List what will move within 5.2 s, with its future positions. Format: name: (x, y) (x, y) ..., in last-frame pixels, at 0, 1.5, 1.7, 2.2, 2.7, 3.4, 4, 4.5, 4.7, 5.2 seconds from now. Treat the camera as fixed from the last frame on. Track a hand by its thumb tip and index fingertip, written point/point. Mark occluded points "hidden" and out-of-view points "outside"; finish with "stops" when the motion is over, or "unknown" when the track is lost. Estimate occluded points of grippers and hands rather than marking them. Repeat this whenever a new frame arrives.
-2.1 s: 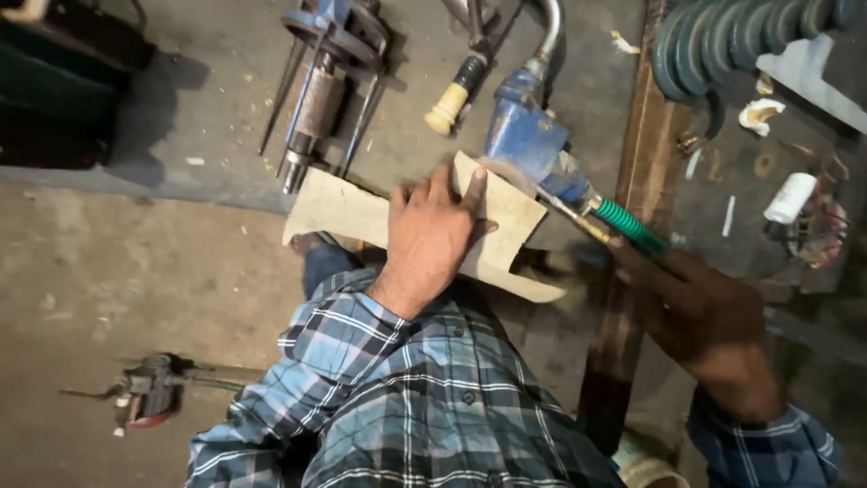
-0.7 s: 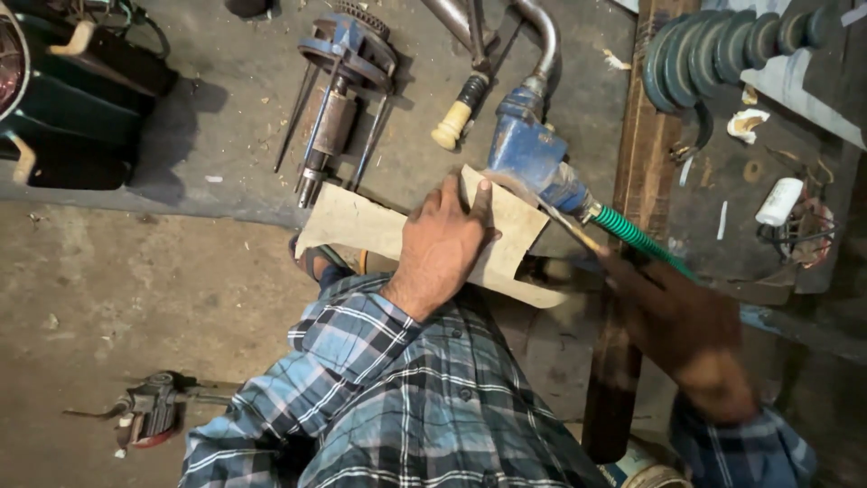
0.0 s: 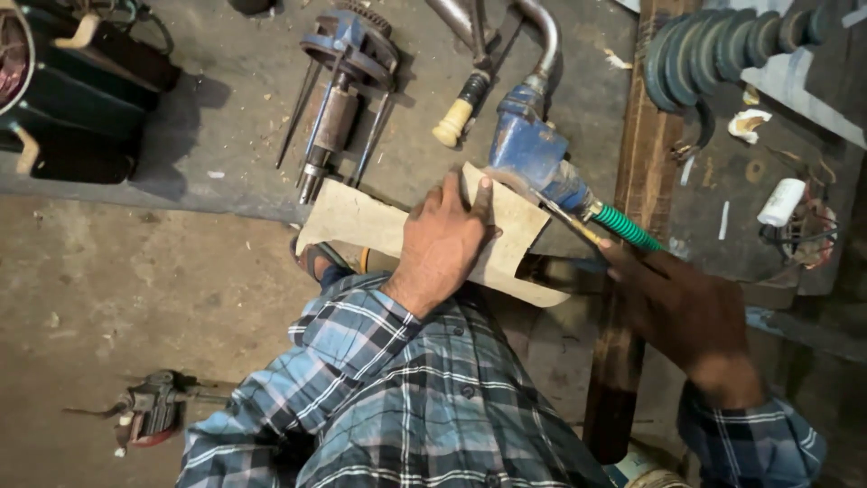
beige gasket paper sheet: (507, 240) (509, 233) (509, 231) (510, 231) (511, 232) (511, 232) (505, 234) (484, 245) (476, 259) (494, 255)
slim metal scissors with brass handles: (589, 236) (582, 198) (572, 195) (590, 201) (578, 195) (578, 195) (577, 186) (610, 187) (610, 214) (581, 250)
left hand: (492, 234)/(482, 174) (497, 232)/(485, 172) (496, 232)/(484, 170) (498, 231)/(486, 172) (497, 231)/(484, 173) (496, 231)/(484, 172) (490, 232)/(476, 174) (465, 241)/(458, 187) (456, 264)/(449, 213) (457, 247)/(463, 190)
right hand: (611, 273)/(596, 242) (624, 233)/(608, 200) (614, 228)/(601, 193) (636, 239)/(614, 212) (625, 232)/(607, 200) (627, 226)/(598, 197) (618, 225)/(605, 199) (648, 227)/(637, 199) (658, 263)/(659, 228) (624, 300)/(600, 263)

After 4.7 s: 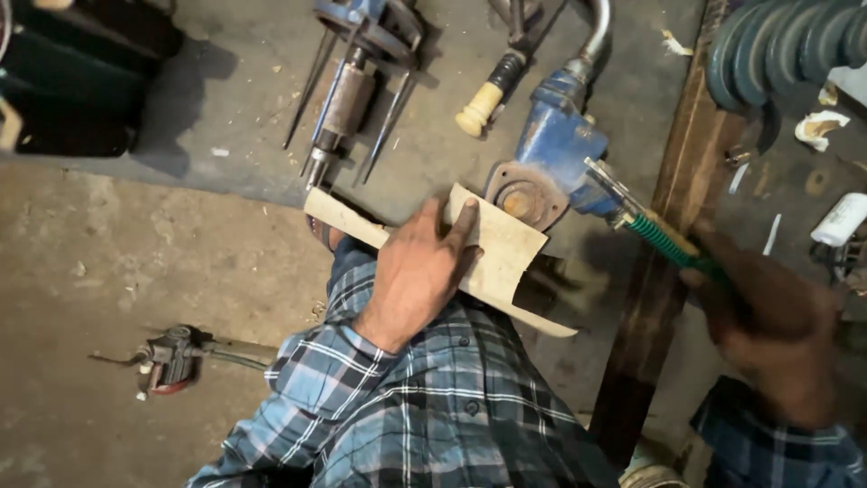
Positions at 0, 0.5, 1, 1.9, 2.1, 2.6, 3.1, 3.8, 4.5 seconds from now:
beige gasket paper sheet: (497, 252) (517, 249) (520, 249) stops
slim metal scissors with brass handles: (650, 217) (612, 254) (602, 239) (605, 238) (613, 245) (607, 236) (609, 238) (613, 219) (600, 210)
left hand: (475, 256)/(473, 200) (478, 237)/(490, 176) (480, 238)/(490, 174) (483, 236)/(495, 174) (484, 232)/(495, 170) (489, 233)/(495, 172) (484, 234)/(497, 172) (483, 230)/(497, 168) (481, 225)/(496, 167)
right hand: (697, 275)/(704, 238) (653, 312)/(632, 270) (661, 306)/(621, 256) (651, 306)/(624, 253) (652, 309)/(619, 248) (652, 327)/(619, 250) (650, 312)/(618, 244) (664, 303)/(628, 232) (664, 287)/(619, 227)

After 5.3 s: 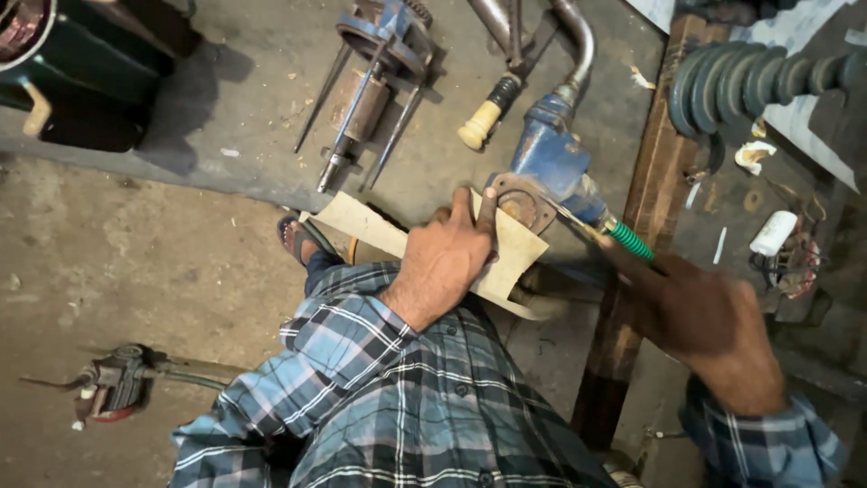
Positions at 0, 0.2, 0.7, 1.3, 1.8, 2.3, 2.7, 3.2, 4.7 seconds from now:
slim metal scissors with brass handles: (591, 232) (582, 226) (593, 234) (588, 230) (575, 217) (580, 223) (569, 218) (583, 222) (580, 251)
right hand: (619, 303)/(600, 240) (634, 298)/(604, 241) (629, 299)/(602, 240) (637, 285)/(598, 242) (640, 264)/(595, 229) (634, 276)/(597, 239) (632, 266)/(594, 235) (630, 273)/(591, 232) (595, 301)/(591, 260)

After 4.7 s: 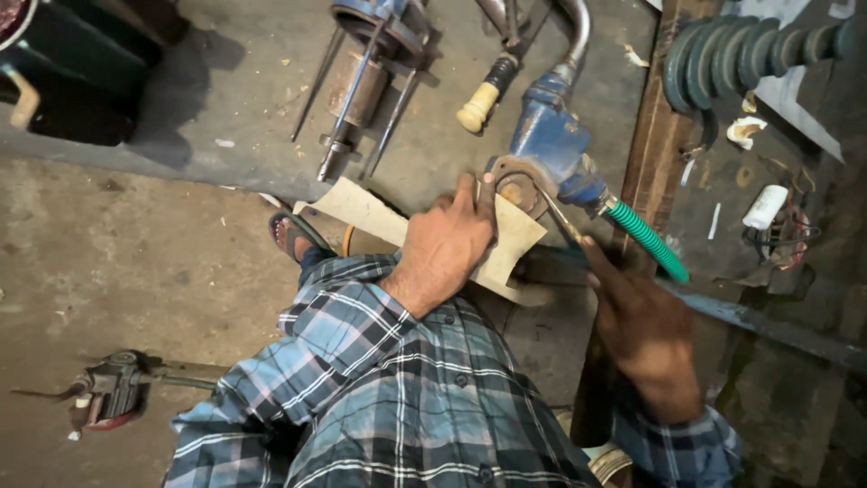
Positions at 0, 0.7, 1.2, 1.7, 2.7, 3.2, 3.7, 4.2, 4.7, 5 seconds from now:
beige gasket paper sheet: (507, 241) (507, 244) (489, 257) (484, 264) (466, 296) (464, 293) (468, 291) (467, 292) (465, 296) (468, 301)
slim metal scissors with brass handles: (574, 235) (562, 229) (543, 237) (547, 243) (485, 294) (530, 306) (531, 298) (543, 311) (508, 288) (505, 287)
left hand: (469, 225)/(480, 171) (471, 223)/(484, 174) (465, 231)/(476, 182) (462, 241)/(477, 193) (459, 255)/(483, 213) (458, 269)/(494, 220) (461, 269)/(505, 221) (458, 269)/(500, 225) (461, 287)/(503, 230) (464, 286)/(506, 231)
right hand: (590, 283)/(585, 242) (584, 289)/(577, 238) (599, 309)/(559, 251) (607, 313)/(562, 254) (500, 361)/(494, 305) (521, 366)/(536, 327) (532, 362)/(538, 315) (558, 376)/(552, 327) (487, 352)/(510, 300) (477, 345)/(504, 303)

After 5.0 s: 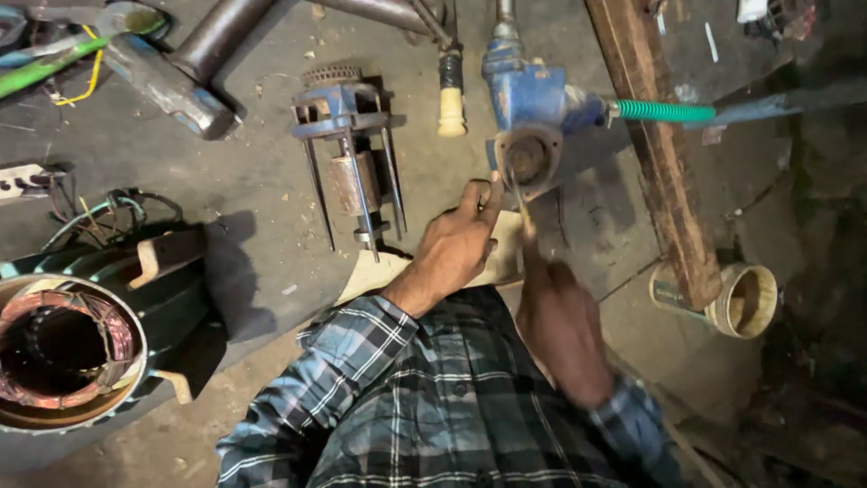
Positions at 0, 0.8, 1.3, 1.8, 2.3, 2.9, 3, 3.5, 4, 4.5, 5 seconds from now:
beige gasket paper sheet: (504, 252) (501, 246) (501, 246) (500, 244) (502, 241) (504, 239) (504, 241) (503, 237) stops
slim metal scissors with brass handles: (527, 221) (544, 222) (542, 227) (541, 215) (538, 205) (540, 198) (540, 197) (539, 196) (533, 197) stops
left hand: (493, 241)/(497, 174) (490, 234)/(494, 169) (483, 231)/(491, 170) (486, 230)/(494, 170) (486, 229)/(492, 168) (487, 224)/(495, 160) (488, 226)/(495, 161) (487, 225)/(497, 160) (486, 225)/(493, 156) (487, 227)/(490, 161) (484, 226)/(497, 153)
right hand: (536, 283)/(535, 235) (563, 273)/(558, 234) (566, 276)/(553, 234) (565, 264)/(550, 224) (565, 260)/(547, 221) (564, 243)/(549, 216) (560, 241)/(551, 223) (564, 241)/(544, 203) (557, 241)/(538, 202) (565, 254)/(548, 228) (552, 248)/(538, 213)

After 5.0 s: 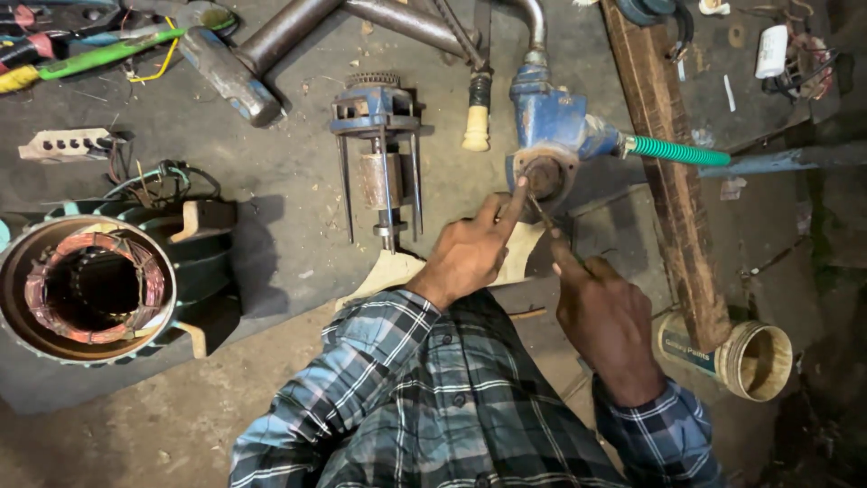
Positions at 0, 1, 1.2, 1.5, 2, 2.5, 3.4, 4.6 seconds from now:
beige gasket paper sheet: (516, 255) (521, 252) (520, 254) (516, 258) (495, 267) (486, 264) (527, 268) (527, 262)
slim metal scissors with brass handles: (549, 224) (550, 215) (551, 217) (582, 233) (590, 268) (566, 244) (564, 241) (561, 231)
left hand: (499, 247)/(519, 178) (504, 244)/(521, 163) (503, 251)/(514, 169) (501, 250)/(501, 171) (492, 241)/(472, 166) (489, 230)/(462, 151) (541, 233)/(517, 160) (547, 225)/(519, 150)
right hand: (564, 273)/(553, 238) (566, 266)/(553, 224) (567, 273)/(555, 230) (594, 284)/(588, 259) (590, 285)/(596, 269) (568, 267)/(566, 224) (550, 293)/(568, 242) (553, 281)/(555, 264)

